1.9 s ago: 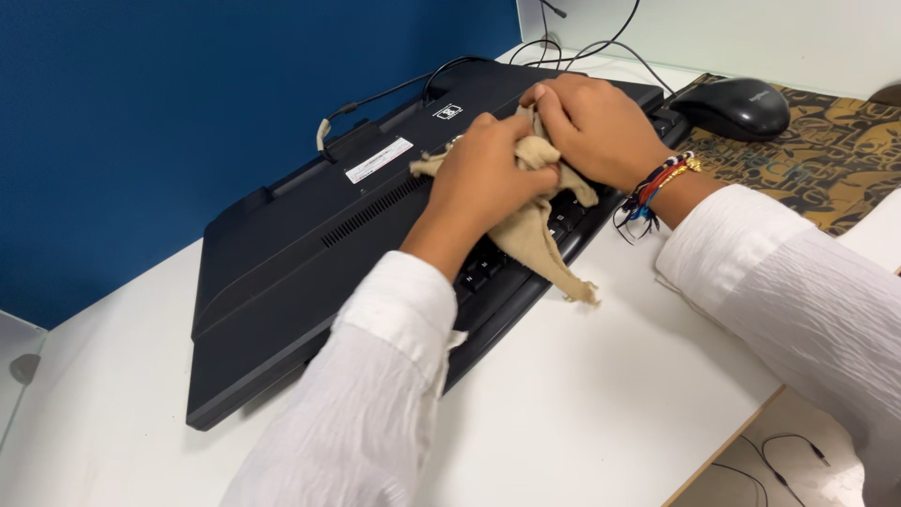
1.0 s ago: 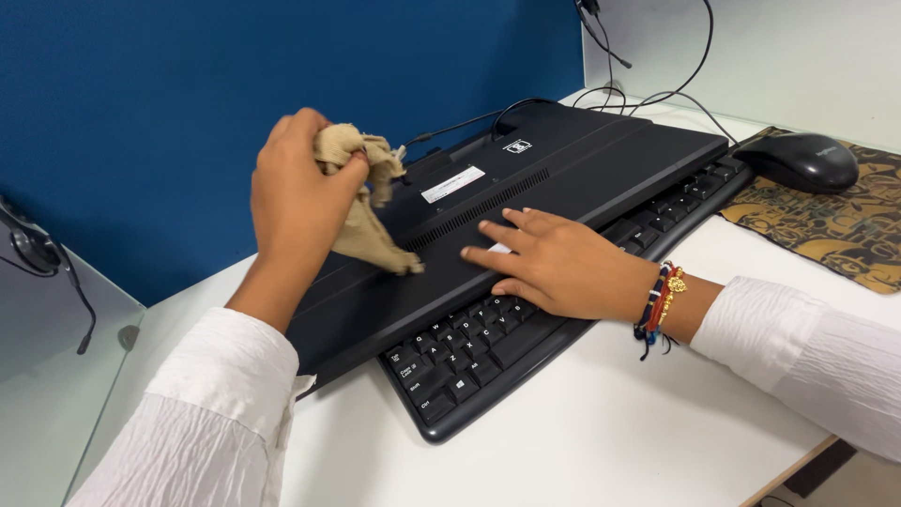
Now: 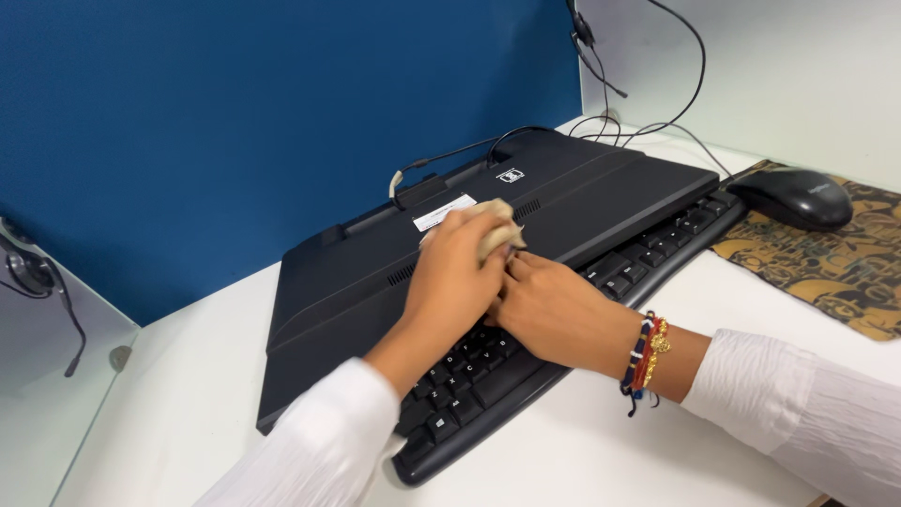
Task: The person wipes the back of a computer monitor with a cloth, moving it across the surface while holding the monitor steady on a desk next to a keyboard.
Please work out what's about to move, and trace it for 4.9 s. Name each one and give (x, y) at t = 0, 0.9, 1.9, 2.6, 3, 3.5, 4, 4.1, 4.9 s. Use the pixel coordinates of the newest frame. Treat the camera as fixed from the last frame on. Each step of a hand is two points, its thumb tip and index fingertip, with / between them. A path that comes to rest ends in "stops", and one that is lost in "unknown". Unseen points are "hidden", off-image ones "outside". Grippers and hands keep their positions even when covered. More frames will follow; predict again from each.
beige cleaning cloth: (490, 228) (459, 257) (354, 305) (382, 329) (452, 282) (370, 341) (449, 302) (425, 311) (411, 303)
left hand: (503, 248)/(504, 220) (476, 241)/(474, 225) (382, 309)/(382, 290) (382, 343)/(383, 307) (480, 310)/(469, 271) (392, 389)/(379, 339) (472, 348)/(453, 295) (447, 356)/(426, 304) (433, 342)/(409, 299)
right hand: (508, 318)/(504, 308) (496, 329)/(467, 286) (484, 323)/(467, 278) (498, 325)/(484, 278) (499, 326)/(491, 283) (500, 327)/(487, 280) (502, 325)/(485, 275) (499, 325)/(484, 275) (490, 326)/(491, 270)

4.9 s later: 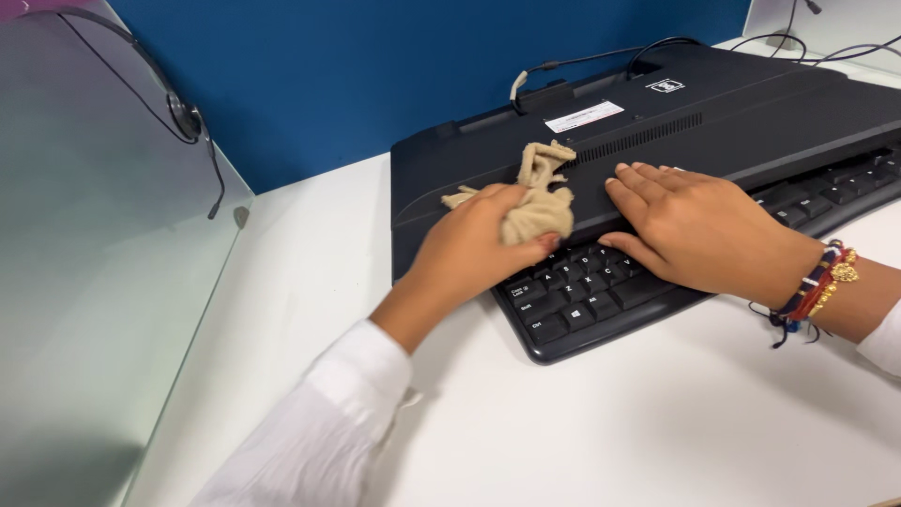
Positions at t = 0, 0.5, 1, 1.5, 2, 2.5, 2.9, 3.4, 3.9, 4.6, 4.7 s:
beige cleaning cloth: (532, 204) (439, 225) (504, 202) (523, 187) (422, 219) (511, 184) (464, 195) (577, 163) (512, 178) (453, 188) (457, 188)
left hand: (553, 246)/(526, 202) (458, 254)/(441, 234) (493, 216)/(501, 201) (520, 198)/(525, 179) (409, 229)/(432, 215) (509, 198)/(523, 177) (436, 211)/(444, 177) (578, 182)/(579, 140) (495, 207)/(497, 160) (441, 196)/(430, 163) (441, 194)/(432, 166)
right hand: (612, 243)/(623, 186) (608, 248)/(624, 189) (610, 255)/(628, 186) (588, 263)/(670, 226) (580, 273)/(612, 185) (594, 256)/(606, 190) (599, 262)/(609, 193) (595, 257)/(618, 199) stops

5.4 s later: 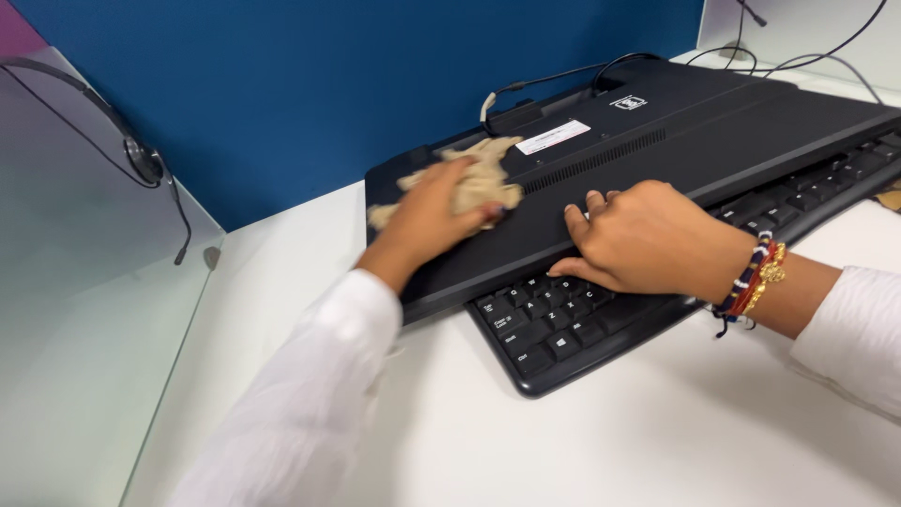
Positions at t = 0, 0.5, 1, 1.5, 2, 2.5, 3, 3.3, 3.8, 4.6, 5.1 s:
beige cleaning cloth: (472, 183) (497, 182) (486, 179) (457, 191) (601, 130) (573, 138) (563, 137) (555, 158) (573, 144) (608, 127) (606, 123)
left hand: (502, 211)/(476, 159) (503, 219)/(489, 168) (503, 212)/(479, 166) (452, 221)/(445, 178) (601, 161)/(609, 115) (550, 188)/(560, 128) (598, 212)/(591, 149) (648, 268)/(625, 199) (653, 295)/(616, 223) (646, 258)/(623, 196) (646, 284)/(610, 199)
right hand: (558, 276)/(582, 215) (547, 277)/(584, 226) (541, 279)/(587, 234) (538, 281)/(572, 221) (539, 281)/(582, 254) (543, 224)/(578, 223) (600, 156)/(585, 135) (592, 177)/(583, 169) (515, 197)/(531, 138) (581, 175)/(569, 117) (571, 162)/(577, 107)

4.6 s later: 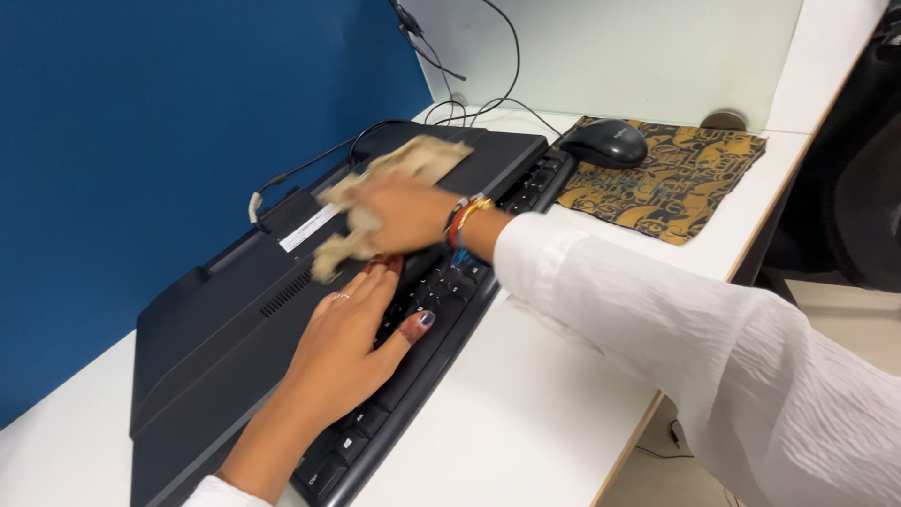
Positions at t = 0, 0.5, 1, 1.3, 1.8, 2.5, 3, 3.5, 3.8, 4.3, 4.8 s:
beige cleaning cloth: (380, 194) (380, 190) (409, 167) (348, 226) (438, 151) (373, 208) (451, 134) (364, 173) (410, 145) (355, 204) (427, 141)
left hand: (429, 311)/(399, 259) (443, 329)/(394, 262) (446, 338)/(403, 261) (451, 352)/(406, 274) (446, 356)/(411, 271) (378, 354)/(399, 279) (383, 343)/(392, 267) (384, 310)/(401, 255) (369, 304)/(388, 260) (360, 234)/(346, 195) (363, 249)/(328, 223)
right hand: (374, 242)/(344, 196) (362, 234)/(350, 183) (405, 196)/(398, 144) (359, 258)/(330, 216) (445, 177)/(420, 139) (382, 235)/(352, 196) (460, 145)/(448, 111) (368, 175)/(365, 144) (414, 154)/(417, 137) (361, 233)/(353, 198) (426, 155)/(450, 131)

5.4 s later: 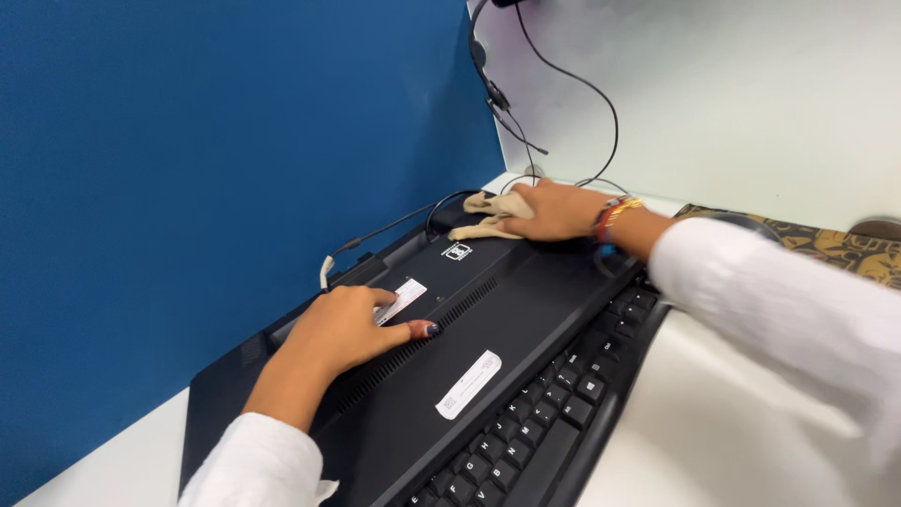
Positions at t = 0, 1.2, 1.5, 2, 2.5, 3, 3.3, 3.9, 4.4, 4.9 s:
beige cleaning cloth: (496, 213) (456, 217) (463, 250) (436, 243) (475, 227) (488, 253) (461, 232) (488, 234) (479, 254) (458, 234)
left hand: (433, 336)/(390, 301) (428, 340)/(391, 299) (439, 341)/(389, 312) (451, 337)/(389, 320) (454, 342)/(387, 329) (456, 349)/(387, 334) (457, 347)/(390, 333) (460, 347)/(393, 332) stops
right hand: (500, 225)/(518, 200) (460, 230)/(463, 208) (477, 269)/(461, 246) (426, 262)/(437, 235) (477, 243)/(480, 222) (488, 272)/(472, 256) (463, 246)/(468, 237) (490, 251)/(491, 236) (486, 275)/(477, 256) (462, 251)/(467, 227)

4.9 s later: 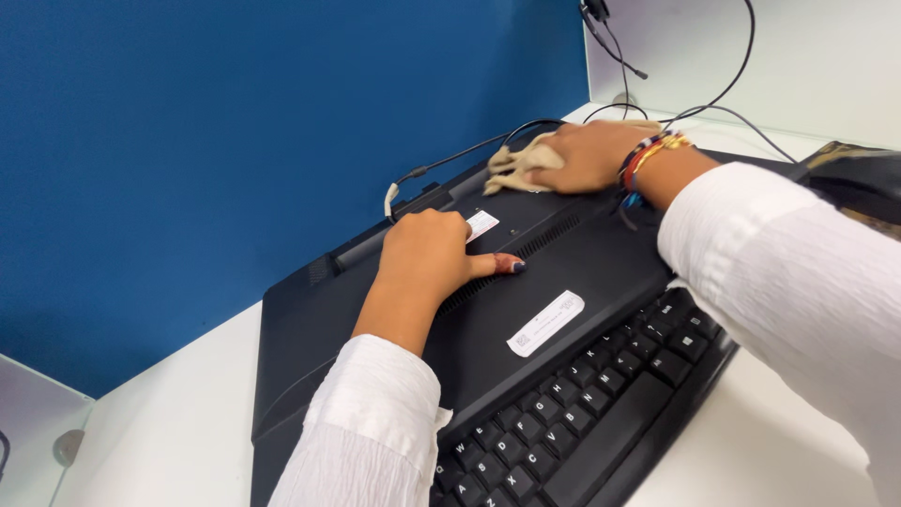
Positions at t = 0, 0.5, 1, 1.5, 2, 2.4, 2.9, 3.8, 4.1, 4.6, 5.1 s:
beige cleaning cloth: (527, 163) (559, 165) (499, 178) (592, 178) (474, 202) (514, 182) (479, 193) (465, 199) (497, 205) (444, 209) (413, 238)
left hand: (521, 278)/(454, 258) (593, 176)/(539, 109) (594, 140)/(567, 143) (618, 182)/(618, 130) (491, 202)/(484, 179) (551, 177)/(547, 170) (493, 202)/(490, 191) (508, 198)/(481, 197) (521, 216)/(495, 222) (493, 195)/(478, 201) (439, 240)/(419, 250)
right hand: (531, 182)/(535, 157) (599, 155)/(591, 113) (630, 171)/(609, 147) (649, 163)/(637, 149) (657, 168)/(641, 149) (634, 178)/(614, 159) (605, 194)/(590, 166) (596, 202)/(567, 173) (563, 192)/(570, 192) (541, 205)/(552, 189) (535, 210)/(546, 194)

